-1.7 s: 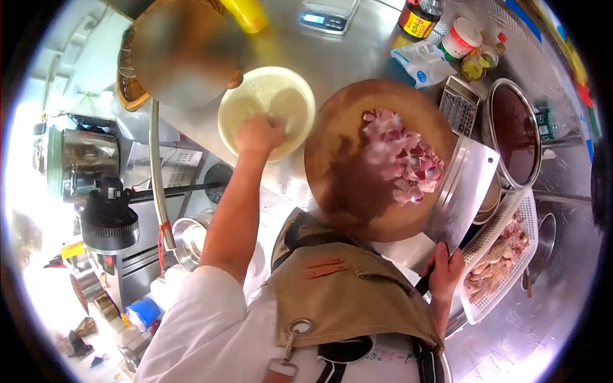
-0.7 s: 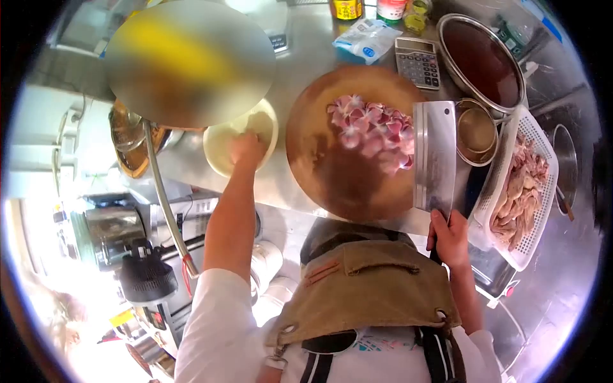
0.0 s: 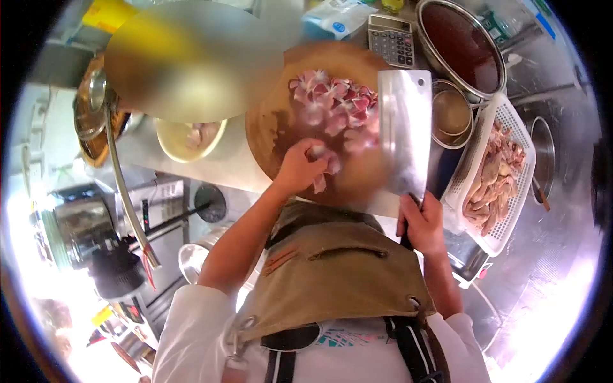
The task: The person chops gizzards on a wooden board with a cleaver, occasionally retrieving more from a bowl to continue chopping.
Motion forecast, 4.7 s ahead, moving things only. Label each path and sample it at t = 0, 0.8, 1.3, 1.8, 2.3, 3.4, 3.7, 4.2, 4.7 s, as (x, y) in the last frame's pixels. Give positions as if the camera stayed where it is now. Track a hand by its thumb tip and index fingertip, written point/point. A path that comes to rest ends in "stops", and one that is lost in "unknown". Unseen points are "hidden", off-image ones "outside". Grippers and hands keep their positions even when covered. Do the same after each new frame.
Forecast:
steel cleaver: (405, 142) (301, 127) (302, 122) (295, 115) (280, 131) (372, 118) (366, 123) (291, 131) (285, 128)
raw gizzard piece: (326, 161) (300, 162) (297, 159) (291, 159) (293, 164) (347, 139) hidden hidden hidden
raw gizzard piece: hidden hidden hidden hidden hidden hidden (322, 166) (310, 170) (307, 170)
left hand: (325, 158)/(320, 149) (308, 164)/(306, 155) (311, 168)/(307, 160) (307, 171)/(301, 161) (310, 173)/(303, 167) (324, 174)/(321, 161) (325, 159)/(310, 153) (300, 167)/(297, 157) (296, 168)/(292, 162)
right hand: (405, 197)/(405, 209) (318, 167)/(329, 168) (318, 162)/(330, 165) (316, 158)/(327, 158) (302, 165)/(315, 164) (377, 167)/(379, 182) (376, 174)/(379, 186) (308, 168)/(324, 168) (303, 169)/(315, 168)

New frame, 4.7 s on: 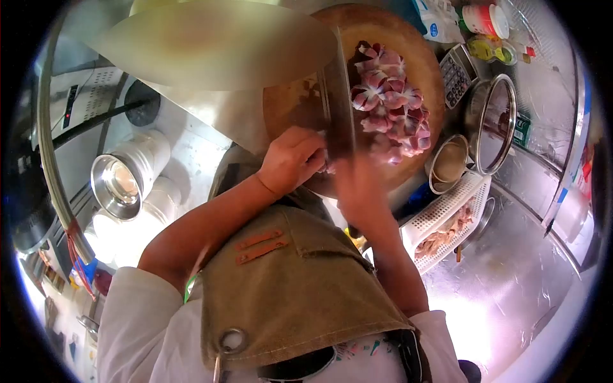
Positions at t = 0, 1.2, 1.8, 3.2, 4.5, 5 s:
steel cleaver: (337, 101) (317, 96) (365, 78) (447, 189) (345, 105) (369, 91)
raw gizzard piece: (326, 158) (320, 159) (329, 156) (406, 167) hidden hidden
raw gizzard piece: hidden hidden hidden (208, 16) (347, 157) (348, 156)
left hand: (318, 152)/(321, 145) (313, 160)/(311, 157) (313, 167)/(311, 161) (225, 0)/outside (341, 161)/(342, 154) (333, 174)/(336, 166)
right hand: (338, 169)/(347, 170) (328, 167)/(337, 163) (361, 142)/(363, 152) (411, 233)/(402, 245) (362, 169)/(370, 172) (371, 155)/(374, 155)

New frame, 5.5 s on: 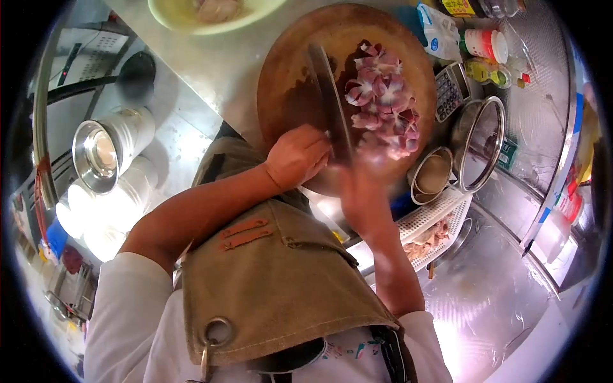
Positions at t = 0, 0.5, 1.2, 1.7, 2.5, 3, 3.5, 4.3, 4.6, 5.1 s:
steel cleaver: (331, 107) (326, 94) (438, 179) (419, 184) (373, 121) (349, 105) (339, 88) (322, 107) (318, 93) (442, 114)
raw gizzard piece: (330, 153) (347, 152) (369, 150) stops
raw gizzard piece: hidden hidden hidden (353, 177) (319, 146) (319, 147) (315, 147) (313, 151) (317, 151) (325, 152)
left hand: (323, 158)/(326, 150) (322, 165)/(320, 160) (348, 172)/(358, 163) (362, 173)/(378, 168) (311, 145)/(303, 131) (315, 142)/(322, 133) (309, 148)/(317, 139) (306, 147)/(311, 138) (304, 147)/(309, 140) (314, 148)/(317, 138)
right hand: (343, 171)/(350, 174) (333, 152)/(342, 155) (401, 220)/(390, 227) (388, 226)/(377, 232) (354, 185)/(356, 186) (338, 167)/(343, 176) (324, 145)/(330, 152) (324, 169)/(332, 172) (317, 151)/(326, 155) (404, 167)/(395, 177)

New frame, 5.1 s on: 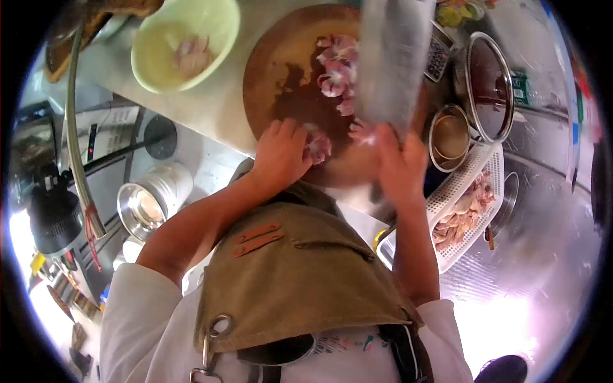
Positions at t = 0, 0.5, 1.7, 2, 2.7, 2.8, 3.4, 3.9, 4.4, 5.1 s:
steel cleaver: (393, 65) (468, 187) (421, 155) (362, 111) (310, 89) (310, 82) (332, 69) (297, 97) (287, 80) (423, 136)
raw gizzard piece: (317, 146) (377, 84) hidden hidden hidden hidden hidden hidden hidden hidden
raw gizzard piece: hidden hidden (330, 134) (319, 137) (312, 140) (313, 138) (315, 135) (309, 140) (334, 137) (367, 133)
left hand: (306, 147)/(304, 137) (398, 103)/(388, 88) (329, 129)/(327, 115) (301, 135)/(298, 118) (303, 134)/(303, 127) (303, 134)/(302, 127) (298, 154)/(301, 146) (302, 144)/(299, 139) (304, 146)/(297, 144) (317, 152)/(318, 144)
right hand: (379, 130)/(377, 144) (434, 223)/(424, 235) (402, 215)/(397, 222) (361, 174)/(365, 182) (322, 141)/(332, 145) (319, 137)/(329, 141) (329, 129)/(342, 131) (318, 157)/(325, 155) (301, 128)/(314, 130) (401, 188)/(395, 200)

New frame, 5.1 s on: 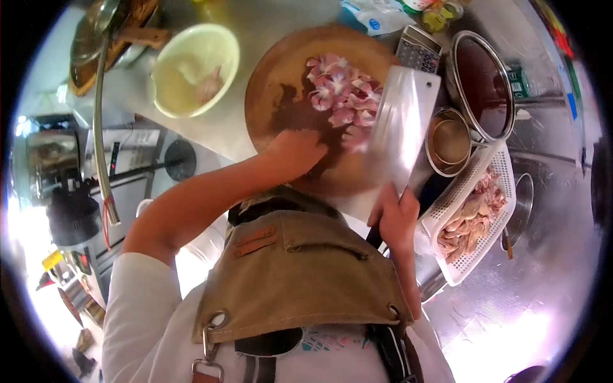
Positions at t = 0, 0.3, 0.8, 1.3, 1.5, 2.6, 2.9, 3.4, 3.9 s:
steel cleaver: (402, 132) (402, 149) (363, 129) (297, 101) (288, 102) (282, 96) (294, 76) (279, 113) (271, 99)
raw gizzard piece: hidden (290, 160) (309, 147) (309, 149) (309, 151) (309, 148) (309, 148) (306, 151) hidden
left hand: (309, 160)/(311, 153) (290, 154)/(296, 144) (305, 142)/(295, 130) (295, 145)/(294, 137) (293, 143)/(291, 135) (299, 154)/(297, 145) (289, 167)/(288, 159) (290, 149)/(286, 145) (294, 156)/(290, 149)
right hand: (386, 185)/(382, 198) (389, 199)/(384, 215) (362, 186)/(362, 197) (311, 149)/(323, 155) (304, 148)/(317, 152) (299, 139)/(310, 141) (305, 121)/(317, 128) (297, 160)/(309, 155) (288, 139)/(300, 140)

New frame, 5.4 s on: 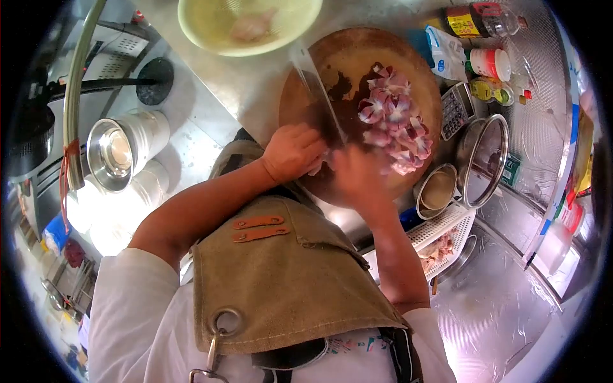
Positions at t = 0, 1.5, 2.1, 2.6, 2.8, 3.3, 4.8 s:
steel cleaver: (319, 98) (439, 214) (431, 214) (399, 134) (375, 111) (359, 105) (341, 87)
raw gizzard piece: (321, 161) (391, 169) hidden hidden hidden hidden hidden
pale pink gizzard piece: (252, 26) (255, 28) (369, 153) (347, 152) (337, 143) (335, 142) (331, 144)
left hand: (317, 155)/(317, 151) (262, 32)/(267, 19) (374, 148)/(362, 152) (350, 153)/(344, 140) (336, 139)/(334, 125) (333, 139)/(334, 134) (327, 145)/(326, 141)
right hand: (335, 157)/(344, 156) (407, 246)/(395, 251) (396, 247)/(386, 256) (378, 190)/(375, 196) (366, 171)/(365, 177) (353, 162)/(359, 169) (342, 150)/(349, 152)

